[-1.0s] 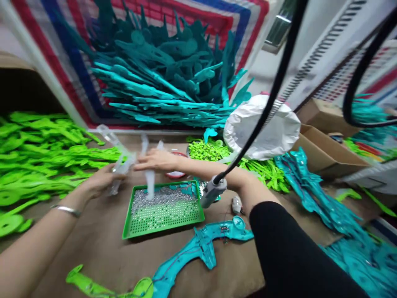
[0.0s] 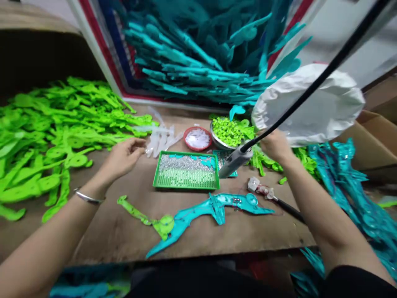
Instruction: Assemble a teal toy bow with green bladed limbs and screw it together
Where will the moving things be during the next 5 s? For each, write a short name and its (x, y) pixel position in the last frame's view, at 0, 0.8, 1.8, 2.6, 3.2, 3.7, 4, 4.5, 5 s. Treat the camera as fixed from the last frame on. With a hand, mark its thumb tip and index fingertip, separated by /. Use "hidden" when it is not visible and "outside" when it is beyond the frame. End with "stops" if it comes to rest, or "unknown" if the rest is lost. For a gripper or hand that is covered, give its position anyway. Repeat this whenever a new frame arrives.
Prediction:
translucent curved blade: hidden (116, 254) (133, 226) (135, 227) (137, 227) (136, 225) (138, 225) (126, 226) (126, 226)
left hand: (145, 148)/(147, 143) (129, 259)/(131, 240) (137, 223)/(112, 205) (142, 222)/(118, 200) (144, 222)/(122, 199) (143, 221)/(125, 199) (144, 219)/(128, 198) (87, 162)/(72, 154) (87, 155)/(73, 155)
right hand: (258, 137)/(256, 137) (126, 271)/(131, 255) (167, 219)/(162, 218) (169, 220)/(161, 217) (161, 229)/(159, 219) (161, 223)/(159, 219) stops

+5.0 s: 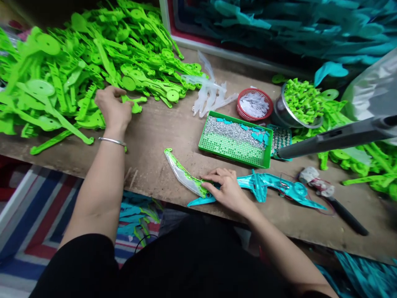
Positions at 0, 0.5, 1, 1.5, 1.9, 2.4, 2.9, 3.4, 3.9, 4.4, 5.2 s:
teal toy bow body: (257, 184) (257, 184) (257, 184) (257, 184) (257, 184) (257, 184) (257, 184) (257, 184) (257, 184) (257, 184) (239, 180)
translucent curved blade: (182, 177) (182, 177) (182, 177) (182, 177) (182, 177) (182, 177) (182, 177) (182, 177) (182, 177) (182, 177) (185, 168)
green limb cover with round hub: (127, 103) (200, 131) (198, 155) (179, 164) (180, 166) (177, 164) (184, 172) (184, 171) (182, 168) (186, 164) (197, 156)
left hand: (139, 99)/(127, 95) (206, 186)/(188, 167) (161, 148)/(160, 139) (161, 146)/(162, 139) (169, 150)/(163, 140) (168, 148)/(163, 142) (171, 151)/(166, 150) (175, 164)/(165, 155) (204, 185)/(193, 175) (213, 192)/(197, 175) (201, 221)/(216, 177)
right hand: (203, 184)/(200, 178) (191, 161)/(192, 141) (198, 173)/(197, 157) (183, 180)/(183, 171) (182, 179)/(185, 175) (177, 180)/(179, 158) (175, 174)/(176, 173) (177, 172)/(176, 174) (190, 167)/(195, 172) (197, 165)/(197, 164) (196, 153)/(217, 167)

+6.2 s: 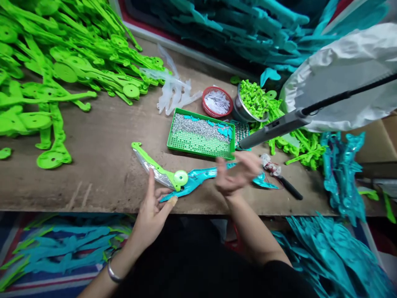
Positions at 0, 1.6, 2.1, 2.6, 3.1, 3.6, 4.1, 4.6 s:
grey electric screwdriver: (276, 129) (235, 126) (238, 128) (242, 129) (246, 131) (232, 127) (233, 121) (194, 139)
left hand: (176, 197)/(150, 170) (180, 193)/(174, 170) (182, 193)/(174, 170) (178, 192)/(175, 171) (183, 193)/(175, 170) (182, 192)/(178, 171) (182, 192)/(179, 172) (181, 191)/(180, 180)
right hand: (220, 156)/(232, 142) (202, 129)/(208, 127) unknown

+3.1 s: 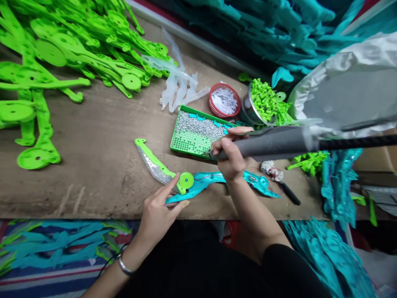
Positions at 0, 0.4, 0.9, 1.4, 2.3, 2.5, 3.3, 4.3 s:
grey electric screwdriver: (270, 143) (249, 134) (253, 130) (210, 150) (260, 134) (253, 136) (272, 128) (142, 97)
left hand: (186, 199)/(179, 174) (185, 198)/(182, 176) (186, 198)/(184, 177) (184, 197)/(184, 185) (186, 198)/(183, 176) stops
right hand: (225, 142)/(233, 135) (214, 132)/(219, 129) (213, 131)/(219, 126) (155, 158)/(162, 148) (220, 133)/(226, 129) (217, 134)/(219, 134) (195, 128)/(201, 123) (99, 119)/(117, 111)

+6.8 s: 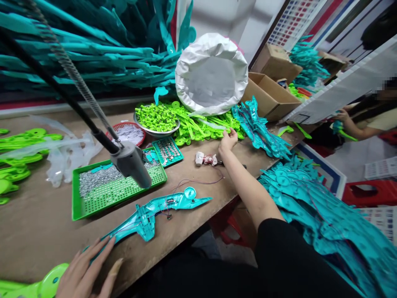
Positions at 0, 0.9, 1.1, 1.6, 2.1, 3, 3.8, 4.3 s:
teal toy bow body: (144, 220) (146, 214) (96, 247) stops
green limb cover with round hub: (28, 289) (23, 287) (22, 295) stops
green limb half with round hub: (227, 132) (225, 131) (225, 131) (206, 198) (198, 202) (196, 211) (196, 215) (175, 216)
thin red and blue wires: (202, 181) (202, 181) (202, 181) (202, 181) (202, 181) (202, 181) (185, 198) (188, 198)
left hand: (116, 266)/(116, 240) (164, 227)/(156, 201) (160, 223)/(152, 200) (147, 238)/(145, 212) (143, 245)/(144, 217) (142, 249)/(141, 222) (137, 250)/(135, 225) (135, 251)/(135, 225)

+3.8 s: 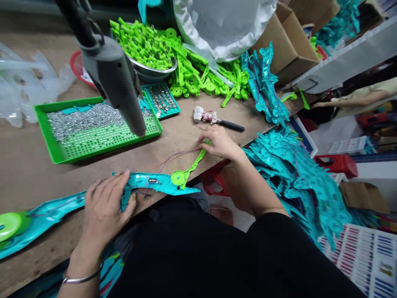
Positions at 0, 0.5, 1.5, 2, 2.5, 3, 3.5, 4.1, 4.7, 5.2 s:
green limb half with round hub: (194, 164) (173, 162) stops
thin red and blue wires: (181, 153) (183, 154) (157, 145) (150, 153) (149, 156) (150, 159) (150, 160) (149, 157) (150, 156) (149, 160)
left hand: (134, 193)/(130, 172) (133, 194)/(130, 172) (171, 189)/(170, 166) (176, 191)/(168, 167) (184, 186)/(176, 168) (186, 186)/(178, 168) (186, 188)/(180, 166) (186, 189)/(176, 164) stops
right hand: (202, 144)/(200, 143) (205, 131)/(200, 124) (183, 135)/(183, 136) (172, 162)/(171, 151) (173, 161)/(172, 153) (173, 163)/(171, 156) (174, 162)/(173, 156) (175, 158)/(172, 153) (174, 161)/(171, 153) (175, 161)/(170, 154)

